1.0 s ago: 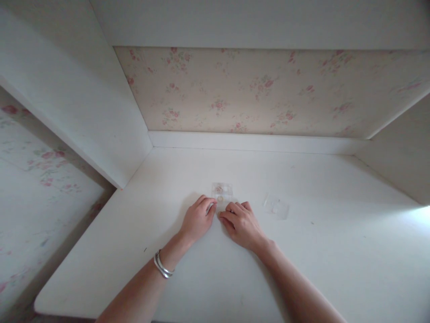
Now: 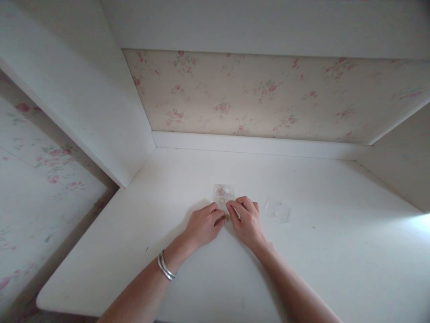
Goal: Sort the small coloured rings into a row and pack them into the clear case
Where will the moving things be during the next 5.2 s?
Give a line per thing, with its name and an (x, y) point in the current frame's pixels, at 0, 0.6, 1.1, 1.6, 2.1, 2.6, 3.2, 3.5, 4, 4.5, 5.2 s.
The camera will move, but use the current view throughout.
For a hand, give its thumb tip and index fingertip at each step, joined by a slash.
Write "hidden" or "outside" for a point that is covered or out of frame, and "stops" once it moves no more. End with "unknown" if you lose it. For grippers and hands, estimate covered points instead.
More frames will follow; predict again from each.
small yellow ring: (227, 217) (227, 217) (227, 217) (224, 216) (226, 214) (224, 198) stops
left hand: (224, 219)/(225, 220) (222, 212)/(224, 213) (220, 203)/(222, 205) (214, 201)/(219, 199) (219, 215)/(224, 216) (225, 220)/(225, 222) (223, 218)/(226, 219) (225, 220)/(225, 222) (221, 206)/(222, 208) (218, 202)/(220, 203) (219, 207)/(221, 209)
right hand: (231, 206)/(227, 206) (238, 199)/(235, 198) (232, 213)/(229, 216) (229, 219)/(225, 221) (231, 215)/(228, 217) (228, 200)/(224, 199) (244, 196)/(241, 198) (244, 198)/(241, 199) (242, 209)/(239, 212) (240, 220)/(234, 221) (238, 216)/(234, 220)

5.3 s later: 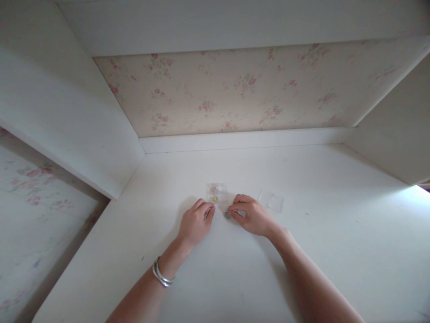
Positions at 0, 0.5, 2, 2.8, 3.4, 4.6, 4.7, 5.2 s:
small blue ring: (227, 212) (224, 198) hidden (223, 199) stops
left hand: (213, 209)/(216, 211) (222, 217)/(224, 220) (223, 207)/(226, 206) (211, 205)/(214, 204) (216, 213)/(220, 214) (226, 218)/(229, 215) (227, 218)/(229, 217) (226, 212)/(229, 214)
right hand: (231, 211)/(227, 213) (230, 199)/(225, 197) (236, 199)/(232, 199) (230, 218)/(228, 218) (229, 212)/(226, 215) (237, 196)/(233, 196) stops

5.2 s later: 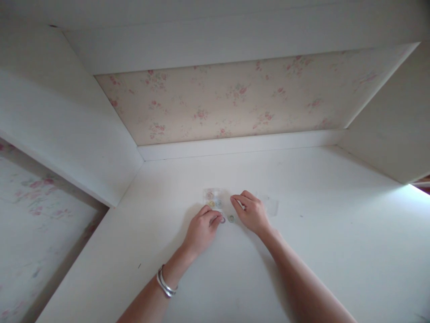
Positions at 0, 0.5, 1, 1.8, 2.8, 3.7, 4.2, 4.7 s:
small purple ring: (222, 220) (222, 220) (221, 219) (222, 202) (219, 203) stops
left hand: (221, 217)/(224, 219) (219, 201)/(221, 201) (207, 213)/(210, 213) (220, 226)/(225, 221) (217, 214)/(219, 217) (208, 213)/(210, 214) (212, 218)/(214, 222) (210, 219)/(214, 222)
right hand: (234, 199)/(230, 200) (235, 200)/(231, 201) (225, 222)/(220, 223) (224, 203)/(220, 203) (232, 208)/(229, 211) (233, 221)/(232, 226) (224, 218)/(222, 222) (218, 191)/(216, 193)

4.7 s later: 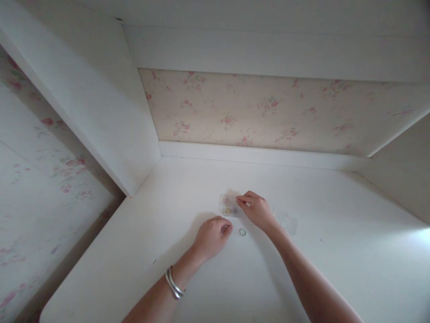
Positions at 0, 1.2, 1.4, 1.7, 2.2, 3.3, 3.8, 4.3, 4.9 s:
clear plastic case lid: (285, 222) (285, 222) (285, 222) (285, 222) (285, 222) hidden (288, 221) (269, 207) (260, 209)
small green ring: (243, 231) (243, 231) (243, 231) (243, 231) (243, 231) (235, 203) stops
left hand: (231, 226)/(233, 230) (247, 233)/(248, 237) (245, 218)/(244, 221) (239, 200)/(240, 203) (229, 214)/(229, 217) (225, 221)/(227, 224) (226, 221)/(227, 224) (225, 220)/(227, 222) (225, 217)/(224, 205)
right hand: (240, 199)/(236, 200) (257, 220)/(251, 221) (256, 222)/(250, 224) (255, 223)/(249, 225) (252, 233)/(247, 237) (263, 210)/(260, 211) (282, 225)/(286, 211) (279, 210)/(268, 207) (263, 199)/(256, 200)

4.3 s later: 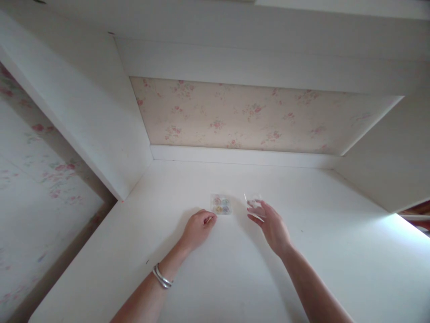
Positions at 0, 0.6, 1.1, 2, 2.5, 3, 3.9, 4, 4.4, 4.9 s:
clear plastic case tray: (221, 205) (221, 205) (220, 209) (224, 219) stops
clear plastic case lid: (254, 203) (246, 205) (232, 210) (228, 210) (228, 210) (228, 211) (224, 216) stops
left hand: (215, 217)/(217, 219) (215, 215)/(214, 203) (216, 219)/(219, 217) (218, 229)/(221, 229) (221, 231)/(220, 231) (224, 232)/(223, 219) (223, 235)/(216, 208) (224, 236)/(216, 208) (223, 233)/(216, 208) (221, 233)/(217, 208)
right hand: (262, 204)/(253, 203) (249, 196)/(243, 197) (240, 202)/(238, 197) (237, 205)/(234, 201) (237, 205)/(233, 202) (237, 205)/(234, 202) (230, 214)/(230, 208) stops

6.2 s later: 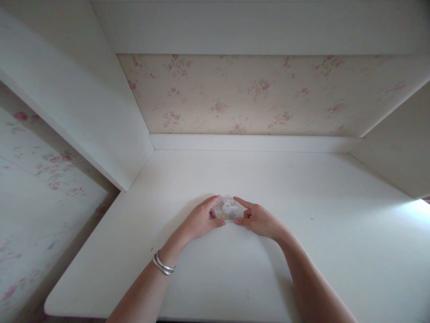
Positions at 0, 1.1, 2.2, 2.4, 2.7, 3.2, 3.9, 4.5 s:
clear plastic case tray: (227, 210) (308, 185) (325, 192) stops
clear plastic case lid: (227, 207) (308, 183) (325, 189) stops
left hand: (224, 223)/(221, 196) (220, 216)/(220, 200) (216, 219)/(225, 210) (215, 221)/(224, 216) stops
right hand: (237, 221)/(233, 199) (299, 188)/(316, 182) (216, 217)/(214, 219) (214, 219)/(213, 224) (215, 219)/(215, 226) stops

